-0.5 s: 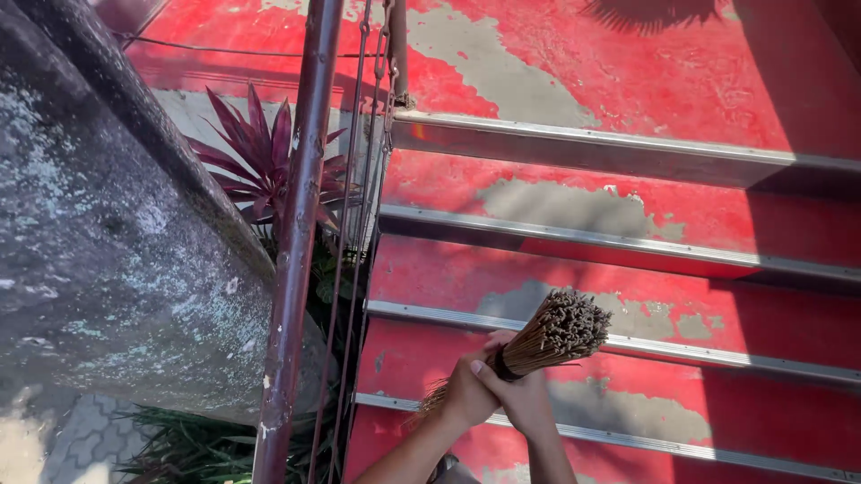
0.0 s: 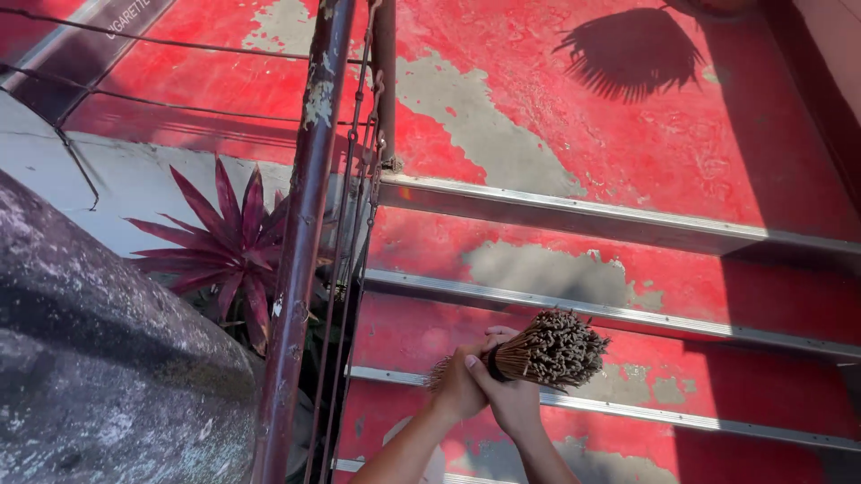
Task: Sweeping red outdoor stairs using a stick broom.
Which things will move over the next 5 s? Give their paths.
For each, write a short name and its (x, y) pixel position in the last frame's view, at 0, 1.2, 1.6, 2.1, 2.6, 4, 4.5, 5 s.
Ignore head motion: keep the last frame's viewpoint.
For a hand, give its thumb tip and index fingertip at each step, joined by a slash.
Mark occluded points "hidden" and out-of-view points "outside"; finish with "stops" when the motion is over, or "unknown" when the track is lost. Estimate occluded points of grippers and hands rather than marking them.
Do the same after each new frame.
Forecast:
stick broom with black band: (518, 359) outside outside outside outside outside outside outside
left hand: (509, 367)/(517, 347) outside outside outside outside outside outside outside
right hand: (469, 360)/(488, 348) outside outside outside outside outside outside outside

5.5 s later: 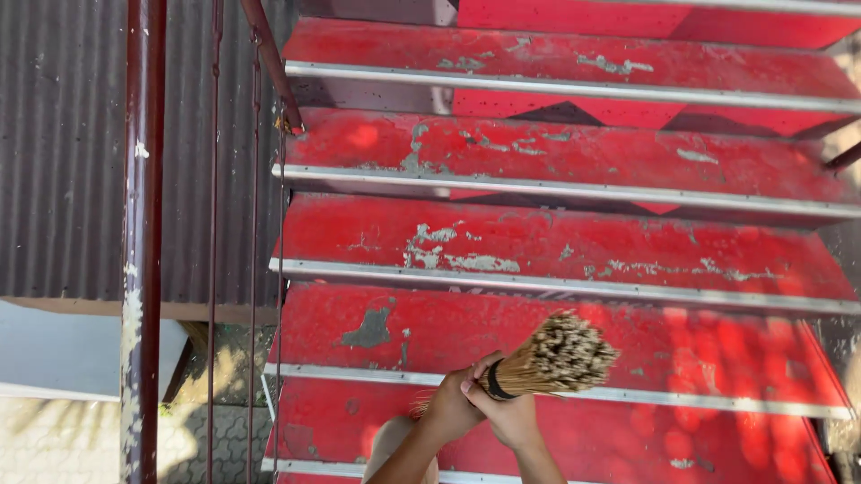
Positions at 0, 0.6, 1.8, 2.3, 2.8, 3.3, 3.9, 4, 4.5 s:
stick broom with black band: (513, 375) (515, 254) outside outside outside outside outside outside outside
left hand: (502, 399)/(506, 362) (498, 273)/(500, 241) (538, 49)/(523, 37) (557, 11)/(545, 3) outside outside outside outside outside
right hand: (464, 384)/(478, 374) (462, 254)/(480, 250) outside outside outside outside outside outside outside

